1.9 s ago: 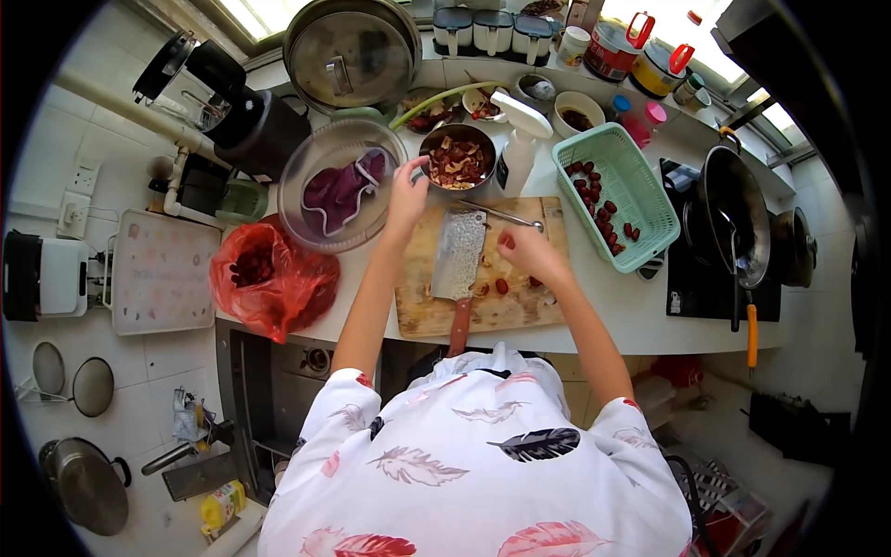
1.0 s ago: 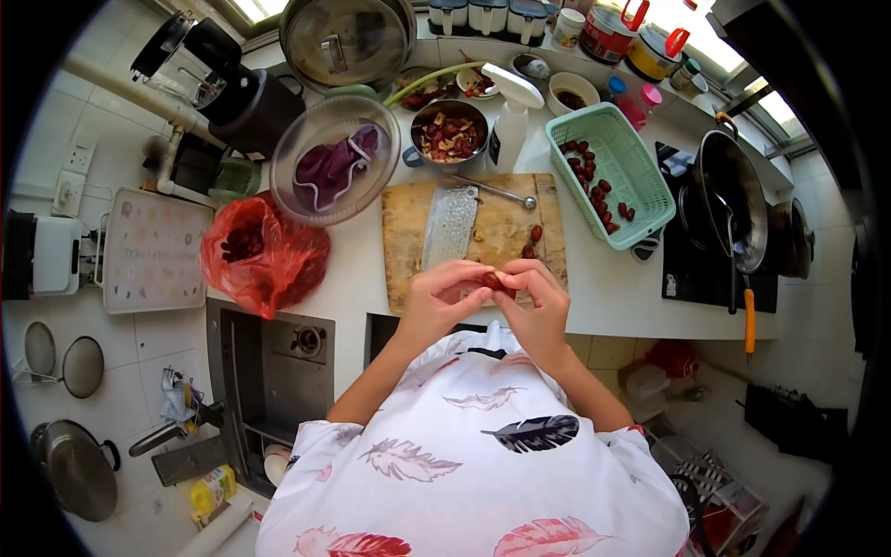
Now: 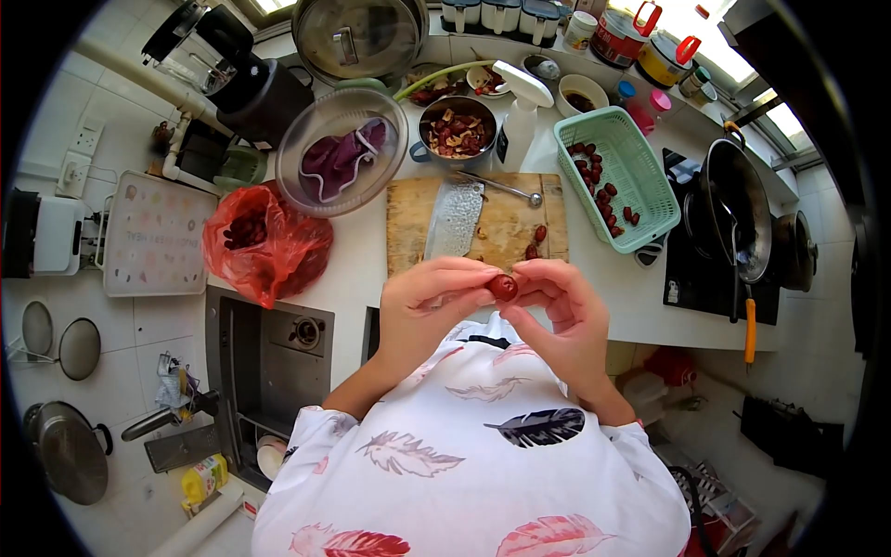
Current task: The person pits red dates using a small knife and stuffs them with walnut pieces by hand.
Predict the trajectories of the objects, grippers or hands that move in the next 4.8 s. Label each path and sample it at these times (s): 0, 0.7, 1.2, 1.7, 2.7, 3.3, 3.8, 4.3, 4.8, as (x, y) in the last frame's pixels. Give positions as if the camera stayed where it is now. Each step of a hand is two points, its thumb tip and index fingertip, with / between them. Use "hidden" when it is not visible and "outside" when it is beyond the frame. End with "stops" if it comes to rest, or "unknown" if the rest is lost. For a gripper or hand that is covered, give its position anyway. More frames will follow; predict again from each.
red date: (503, 288) (511, 297) (508, 309) (495, 333) (493, 340) (489, 328) (483, 310) (487, 328) (493, 336)
left hand: (486, 301)/(492, 275) (494, 325)/(494, 296) (497, 327)/(493, 312) (485, 347)/(479, 330) (482, 352)/(475, 346) (479, 331)/(481, 323) (476, 321)/(477, 304) (473, 339)/(476, 330) (470, 342)/(480, 342)
right hand: (507, 313)/(516, 280) (513, 318)/(515, 276) (512, 321)/(515, 297) (507, 349)/(508, 322) (494, 348)/(499, 349) (492, 338)/(496, 347) (487, 327)/(493, 328) (489, 343)/(495, 340) (502, 345)/(495, 352)

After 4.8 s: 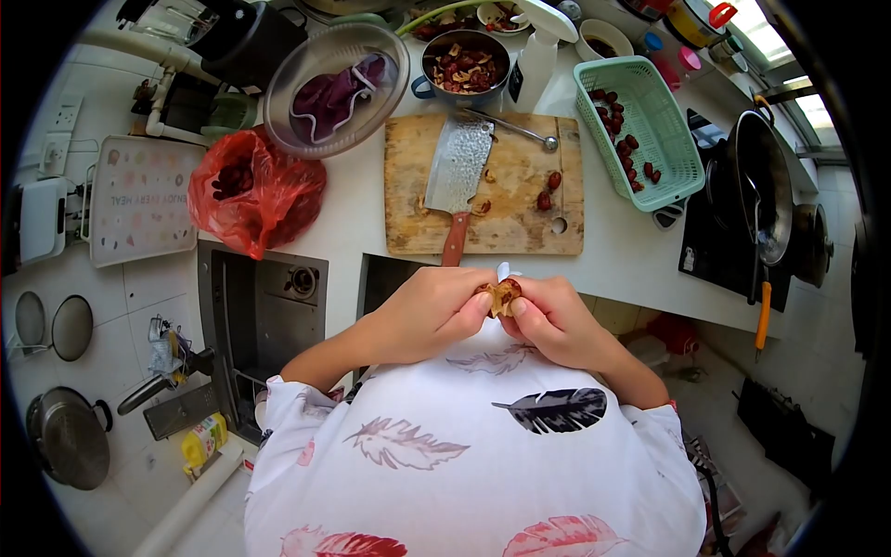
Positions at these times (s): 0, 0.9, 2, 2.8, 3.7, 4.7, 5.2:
red date: (501, 297) (495, 301) (497, 283) (508, 304) (495, 247) (461, 225) (477, 226)
left hand: (474, 303)/(486, 303) (476, 312)/(482, 313) (505, 301)/(500, 293) (490, 321)/(493, 316) (483, 278)/(485, 255) (448, 234)/(444, 229) (462, 235)/(464, 240)
right hand: (512, 308)/(503, 316) (511, 306)/(512, 320) (517, 276)/(522, 263) (522, 306)/(507, 318) (503, 257)/(506, 229) (467, 247)/(465, 215) (481, 246)/(473, 218)

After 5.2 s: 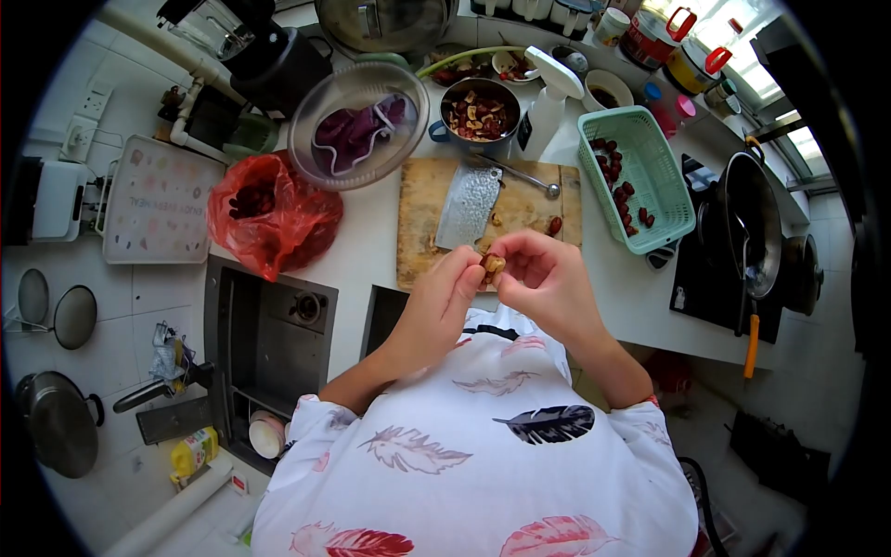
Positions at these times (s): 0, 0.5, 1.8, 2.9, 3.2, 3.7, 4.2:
red date: (491, 265) (477, 279) (513, 297) (509, 332) (505, 325) (496, 296) (508, 321)
left hand: (478, 271)/(478, 276) (477, 296)/(470, 279) (499, 307)/(505, 289) (492, 334)/(481, 325) (488, 329)/(481, 316) (486, 301)/(488, 280) (498, 317)/(503, 306)
right hand: (494, 281)/(488, 257) (489, 289)/(491, 276) (523, 302)/(516, 288) (518, 331)/(512, 331) (510, 322)/(503, 320) (509, 304)/(508, 294) (517, 313)/(514, 314)

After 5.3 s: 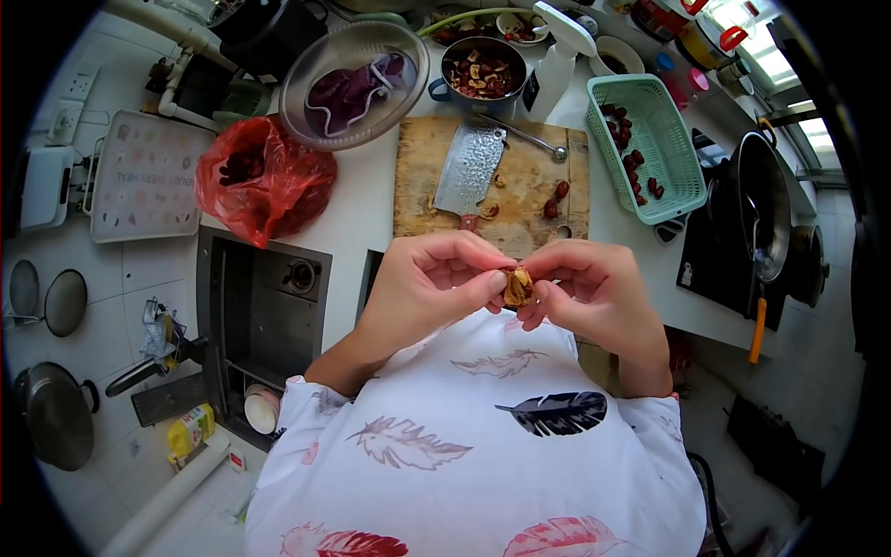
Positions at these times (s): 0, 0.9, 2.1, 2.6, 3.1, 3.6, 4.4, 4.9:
red date: (517, 287) (522, 289) (524, 238) (520, 245) (527, 237) (494, 138) hidden hidden
red date: (551, 207) (551, 207) (551, 207) (551, 207) (551, 207) (555, 207) (533, 195) (548, 241)
left hand: (495, 282)/(506, 270) (498, 289)/(505, 276) (506, 237)/(507, 223) (503, 234)/(501, 208) (503, 228)/(492, 212) (483, 130)/(481, 125) (535, 214)/(538, 201) (532, 259)/(541, 232)
right hand: (541, 291)/(523, 276) (529, 295)/(536, 269) (538, 223)/(538, 219) (548, 208)/(543, 195) (540, 255)/(541, 223) (559, 219)/(567, 201) (549, 227)/(552, 204) (553, 252)/(562, 231)

